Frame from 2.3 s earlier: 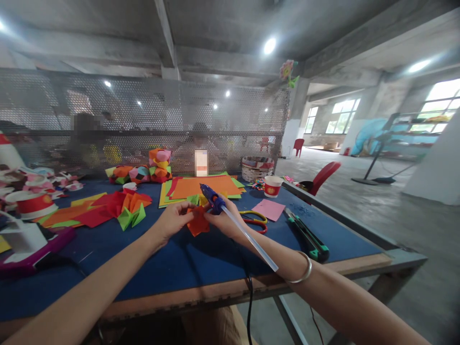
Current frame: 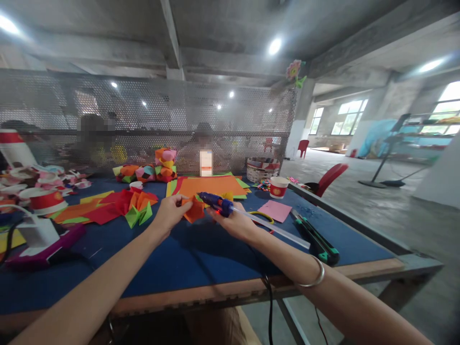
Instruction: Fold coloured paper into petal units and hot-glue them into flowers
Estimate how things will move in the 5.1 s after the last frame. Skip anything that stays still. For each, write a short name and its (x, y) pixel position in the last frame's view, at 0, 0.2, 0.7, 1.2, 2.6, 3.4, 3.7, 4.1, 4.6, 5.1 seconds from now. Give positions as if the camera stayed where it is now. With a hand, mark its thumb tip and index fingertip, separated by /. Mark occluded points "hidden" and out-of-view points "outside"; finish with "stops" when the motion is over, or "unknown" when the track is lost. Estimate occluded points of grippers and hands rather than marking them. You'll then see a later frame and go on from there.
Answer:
blue hot glue gun: (218, 203) (217, 205) (215, 207) (216, 206) (217, 205) (219, 203) (215, 207) (215, 206) (217, 205) (227, 195)
right hand: (206, 209)/(208, 214) (206, 211)/(205, 209) (204, 213)/(204, 215) (205, 213)/(205, 215) (205, 211)/(206, 214) (207, 209)/(208, 212) (204, 214)/(207, 217) (205, 213)/(208, 216) (206, 211)/(208, 213) (215, 200)/(214, 200)

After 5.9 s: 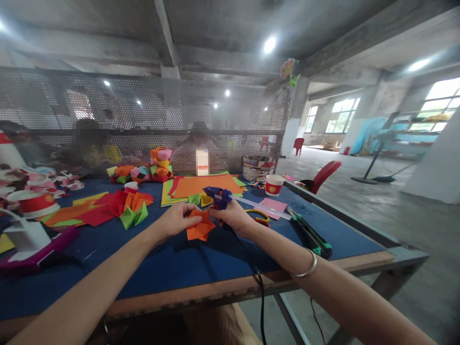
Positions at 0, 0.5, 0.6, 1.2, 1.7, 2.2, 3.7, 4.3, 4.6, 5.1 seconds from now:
folded orange paper petal unit: (200, 226) (200, 227) (200, 227) (200, 225) (194, 219) (192, 219) (193, 219) (193, 218) (195, 218) (198, 219)
left hand: (205, 220)/(203, 219) (201, 222)/(203, 222) (201, 223)/(204, 223) (202, 224)/(205, 221) (199, 215)/(198, 214) (197, 214)/(195, 214) (197, 213)/(197, 213) (195, 213)/(197, 211) (197, 212)/(198, 210) (198, 210)/(198, 207)
right hand: (201, 213)/(209, 208) (199, 217)/(205, 210) (200, 217)/(204, 210) (203, 215)/(208, 211) (206, 199)/(210, 207) (207, 204)/(212, 204) (208, 208)/(210, 209) (208, 204)/(208, 206) (202, 208)/(205, 204) (201, 218)/(202, 205)

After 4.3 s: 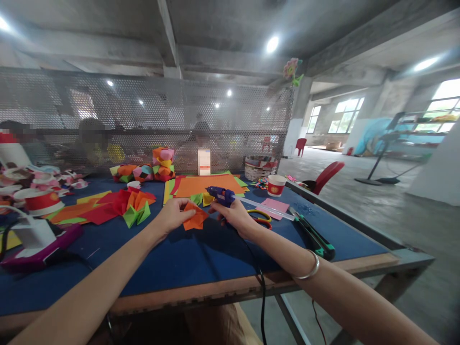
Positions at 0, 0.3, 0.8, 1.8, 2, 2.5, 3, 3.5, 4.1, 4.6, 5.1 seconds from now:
left hand: (197, 212)/(199, 211) (200, 211)/(200, 209) (201, 209)/(200, 207) (193, 211)/(193, 213) (195, 211)/(194, 212) (201, 220)/(204, 211) (201, 219)/(204, 218) (203, 217)/(203, 213) (207, 218)/(206, 218) (210, 217)/(206, 218) (213, 218)/(206, 218)
right hand: (210, 203)/(210, 206) (204, 208)/(208, 203) (203, 218)/(204, 204) (207, 215)/(211, 213) stops

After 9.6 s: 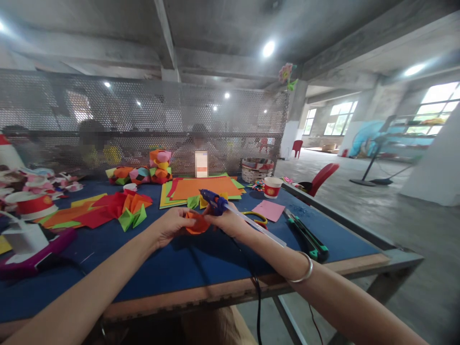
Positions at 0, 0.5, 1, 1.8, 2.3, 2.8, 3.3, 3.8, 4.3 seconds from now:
left hand: (203, 225)/(202, 219) (204, 222)/(202, 219) (202, 223)/(200, 221) (200, 226)/(203, 223) (197, 224)/(202, 223) (202, 223)/(204, 221) (200, 224)/(202, 220) (203, 224)/(204, 220) (200, 214)/(198, 212)
right hand: (203, 218)/(203, 215) (203, 217)/(205, 213) (199, 217)/(206, 210) (205, 220)/(206, 216) (205, 221)/(205, 215) (206, 215)/(209, 212) (200, 217)/(207, 212) (204, 215)/(207, 212) (206, 204)/(207, 206)

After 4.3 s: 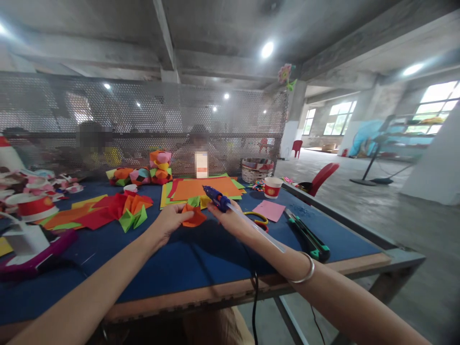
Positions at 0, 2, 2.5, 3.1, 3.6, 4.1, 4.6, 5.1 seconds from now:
blue hot glue gun: (218, 198) (210, 208) (214, 204) (219, 200) (218, 200) (217, 200) (216, 201) (215, 203)
folded orange paper petal unit: (193, 217) (187, 212) (186, 212) (189, 212) (197, 224) stops
left hand: (201, 215)/(198, 213) (192, 210)/(191, 208) (191, 209)/(187, 208) (197, 210)/(191, 209) (208, 222)/(203, 221) stops
right hand: (207, 205)/(208, 207) (202, 215)/(204, 215) unknown

